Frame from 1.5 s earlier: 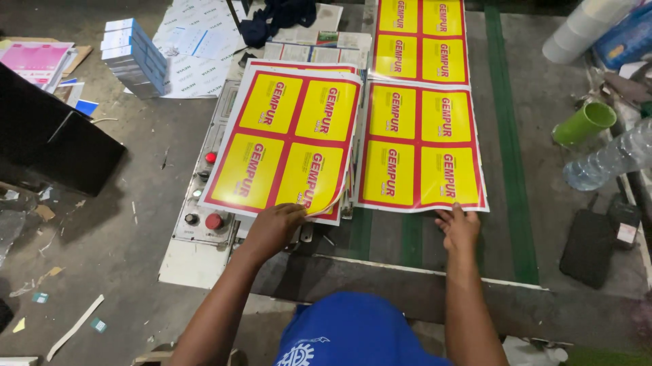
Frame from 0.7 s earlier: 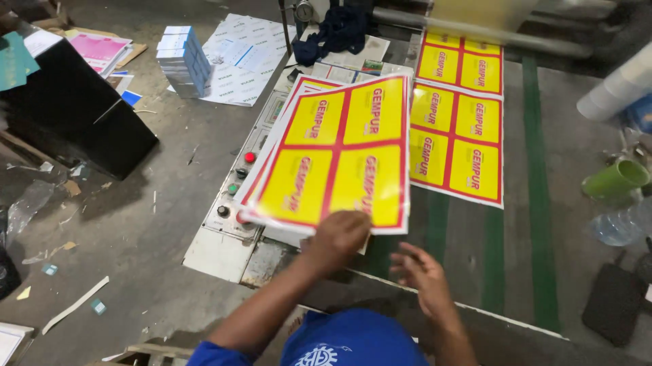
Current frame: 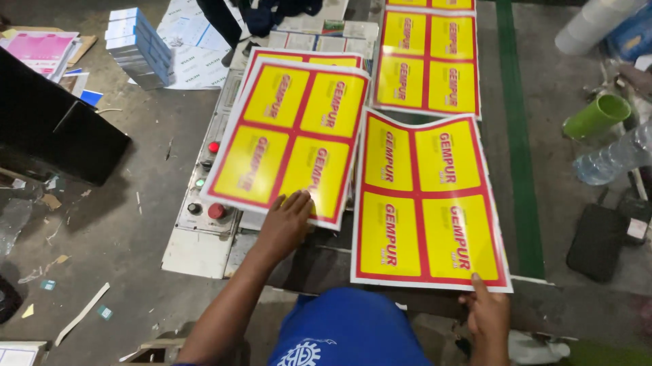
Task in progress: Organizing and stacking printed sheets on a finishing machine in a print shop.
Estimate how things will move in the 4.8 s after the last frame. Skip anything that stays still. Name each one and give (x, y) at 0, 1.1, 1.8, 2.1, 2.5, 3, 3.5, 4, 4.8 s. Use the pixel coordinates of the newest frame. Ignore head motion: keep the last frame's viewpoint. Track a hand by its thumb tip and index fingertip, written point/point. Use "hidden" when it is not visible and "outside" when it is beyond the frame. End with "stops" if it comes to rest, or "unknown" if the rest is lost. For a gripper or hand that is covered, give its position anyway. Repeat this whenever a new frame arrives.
yellow and red printed sheet: (420, 195) (390, 105) (390, 105) (390, 105) (390, 105) (390, 105) (390, 105) hidden hidden
yellow and red printed sheet: (293, 133) (287, 137) (390, 180) (424, 192) (421, 171) (417, 15) stops
yellow and red printed sheet: hidden hidden (290, 128) (292, 129) (291, 134) (289, 129) (354, 159) (430, 197) (421, 165)
left hand: (310, 225)/(311, 202) (299, 215)/(301, 198) (318, 226)/(310, 201) (300, 216)/(300, 203) (294, 213)/(293, 207) (299, 211)/(300, 201) (362, 250)/(359, 231) (294, 218)/(294, 203) (285, 209)/(285, 199)
right hand: (475, 275)/(477, 268) (424, 227)/(418, 220) (462, 254)/(463, 248) (486, 274)/(489, 266) (471, 243)/(472, 237) (431, 243)/(428, 234) (410, 241)/(409, 234) (488, 284)/(486, 277) (469, 250)/(467, 247)

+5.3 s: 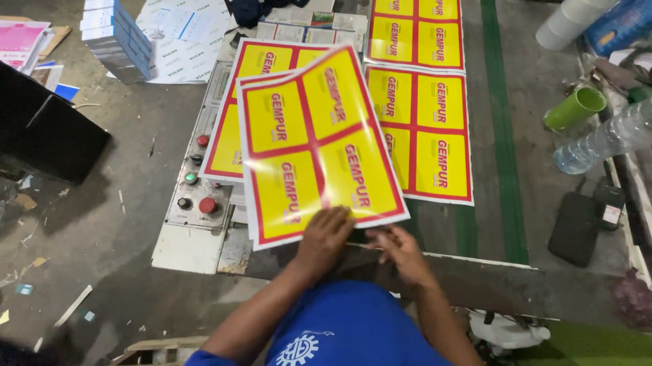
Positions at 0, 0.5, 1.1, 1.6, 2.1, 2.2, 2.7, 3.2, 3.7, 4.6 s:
yellow and red printed sheet: (314, 145) (369, 164) (426, 192) (410, 169) (400, 122) stops
yellow and red printed sheet: hidden (263, 135) (289, 126) (286, 131) (287, 134) (292, 137) (316, 175) (419, 188) (416, 181) (384, 18)
yellow and red printed sheet: hidden hidden hidden hidden (266, 79) (266, 79) (266, 79) (278, 112) (292, 113) (323, 148)
left hand: (344, 235)/(350, 217) (317, 212)/(308, 195) (294, 217)/(297, 198) (282, 207)/(281, 191) (303, 219)/(308, 204) (321, 233)/(326, 213) (331, 215)/(330, 197) (292, 206)/(296, 193) (298, 194)/(295, 190) (363, 248)/(363, 232)
right hand: (386, 236)/(382, 225) (438, 239)/(438, 233) (477, 275)/(474, 272) (450, 248)/(447, 246) (423, 238)/(420, 229) (402, 238)/(398, 228) (426, 239)/(423, 229) (469, 281)/(467, 275) (454, 269)/(452, 264) (378, 237)/(371, 231)

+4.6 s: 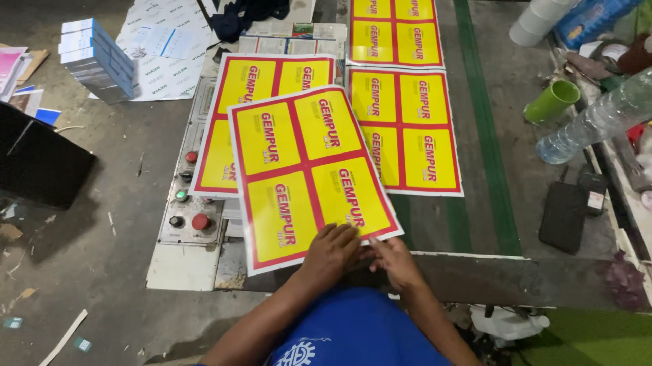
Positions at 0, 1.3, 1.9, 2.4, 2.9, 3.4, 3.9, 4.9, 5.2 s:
yellow and red printed sheet: (307, 166) (403, 191) (392, 2) stops
yellow and red printed sheet: (265, 97) (265, 97) (261, 164) (344, 186) (406, 203) (404, 204) (400, 86) stops
yellow and red printed sheet: hidden hidden hidden (271, 125) (270, 130) (271, 131) (291, 147) (414, 183) (423, 198)
left hand: (358, 254)/(357, 238) (289, 212)/(287, 196) (334, 227)/(336, 212) (327, 219)/(324, 210) (281, 220)/(284, 203) (277, 199)/(277, 189) (304, 220)/(303, 210) (300, 214)/(289, 190) (286, 204)/(287, 194)
right hand: (373, 242)/(366, 236) (455, 264)/(453, 260) (403, 240)/(400, 231) (424, 239)/(426, 230) (469, 278)/(470, 273) (458, 273)/(458, 265) (452, 238)/(451, 235) (457, 263)/(454, 259) (467, 279)/(464, 276)

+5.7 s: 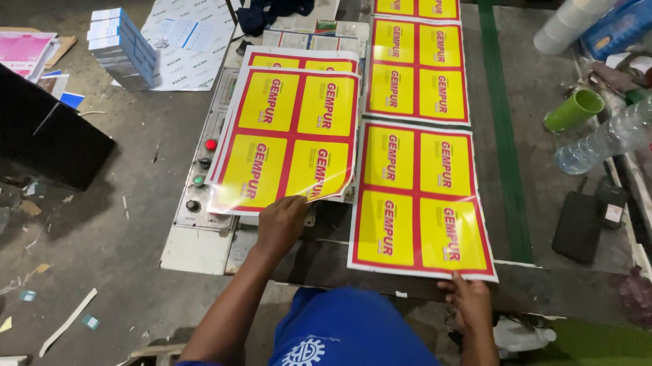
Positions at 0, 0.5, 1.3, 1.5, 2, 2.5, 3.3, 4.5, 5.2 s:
yellow and red printed sheet: (418, 193) (418, 92) (418, 92) (418, 92) (418, 92) (418, 92) (418, 92) hidden hidden
yellow and red printed sheet: (292, 136) (302, 152) (390, 178) (414, 195) (418, 206) (415, 172) (437, 49) stops
yellow and red printed sheet: hidden hidden (288, 118) (288, 118) (295, 126) (295, 139) (368, 172) (418, 192) (421, 77)
yellow and red printed sheet: hidden hidden hidden hidden hidden hidden (290, 120) (297, 136) (334, 166)
left hand: (306, 206)/(305, 200) (325, 227)/(333, 211) (312, 209)/(299, 183) (301, 210)/(298, 195) (300, 206)/(305, 197) (309, 212)/(308, 206) (351, 233)/(351, 218) (315, 213)/(314, 203) (382, 242)/(382, 229)
right hand: (456, 272)/(454, 267) (443, 254)/(441, 246) (446, 263)/(446, 256) (465, 280)/(463, 275) (468, 292)/(466, 286) (467, 253)/(464, 249) (420, 251)/(420, 243) (462, 271)/(460, 265) (412, 249)/(406, 240)

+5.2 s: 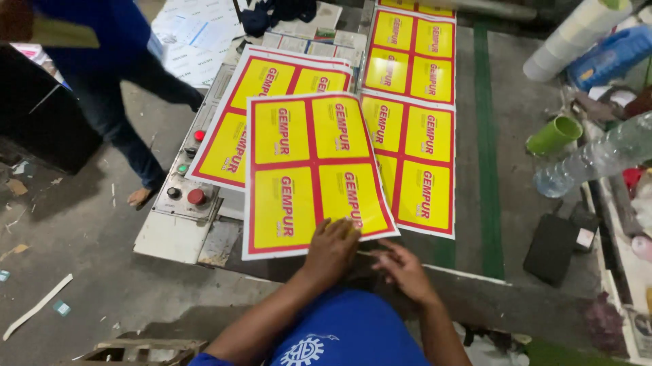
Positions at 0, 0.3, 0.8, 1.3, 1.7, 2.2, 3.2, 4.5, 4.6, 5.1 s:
yellow and red printed sheet: (314, 165) (338, 169) (399, 175) (403, 197) (393, 191) (389, 156) (360, 14) stops
yellow and red printed sheet: (270, 97) (270, 97) (270, 97) (254, 124) (250, 112) (249, 104) (349, 158) (365, 128) stops
yellow and red printed sheet: hidden hidden hidden hidden hidden hidden (280, 122) (269, 116) (274, 116) (327, 153)
left hand: (356, 245)/(357, 231) (375, 256)/(375, 239) (312, 211)/(297, 181) (287, 204)/(289, 194) (282, 208)/(286, 196) (280, 187)/(279, 177) (311, 211)/(308, 198) (258, 171)/(259, 162) (283, 192)/(287, 181) (356, 246)/(358, 228)
right hand: (388, 256)/(383, 248) (391, 240)/(385, 235) (446, 253)/(446, 245) (456, 280)/(455, 274) (447, 282)/(446, 278) (441, 235)/(439, 234) (419, 257)/(418, 250) (446, 251)/(445, 247) (432, 256)/(432, 251) (392, 237)/(388, 228)

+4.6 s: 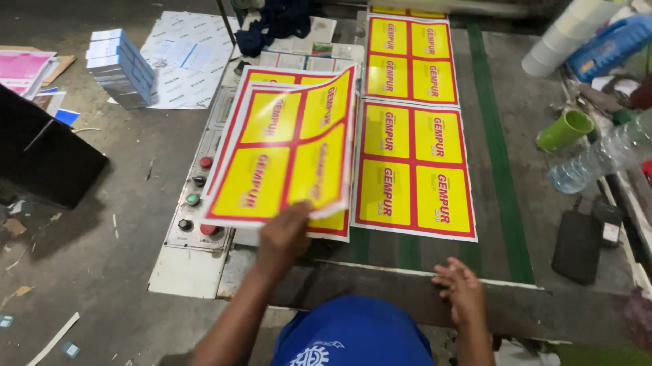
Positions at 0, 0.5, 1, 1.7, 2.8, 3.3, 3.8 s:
yellow and red printed sheet: (293, 144) (346, 174) (418, 211) (416, 199) (384, 143) stops
yellow and red printed sheet: hidden (273, 151) (286, 151) (290, 155) (355, 177) (396, 196) (431, 212)
yellow and red printed sheet: hidden hidden hidden hidden (272, 166) (288, 153) (291, 161)
left hand: (303, 218)/(308, 206) (381, 264)/(382, 246) (301, 238)/(305, 219) (297, 216)/(296, 212) (364, 258)/(362, 243) (301, 229)/(302, 213) (309, 203)/(307, 198)
right hand: (454, 264)/(452, 258) (412, 248)/(407, 239) (483, 293)/(485, 282) (463, 276)/(461, 271) (428, 248)/(426, 239) unknown

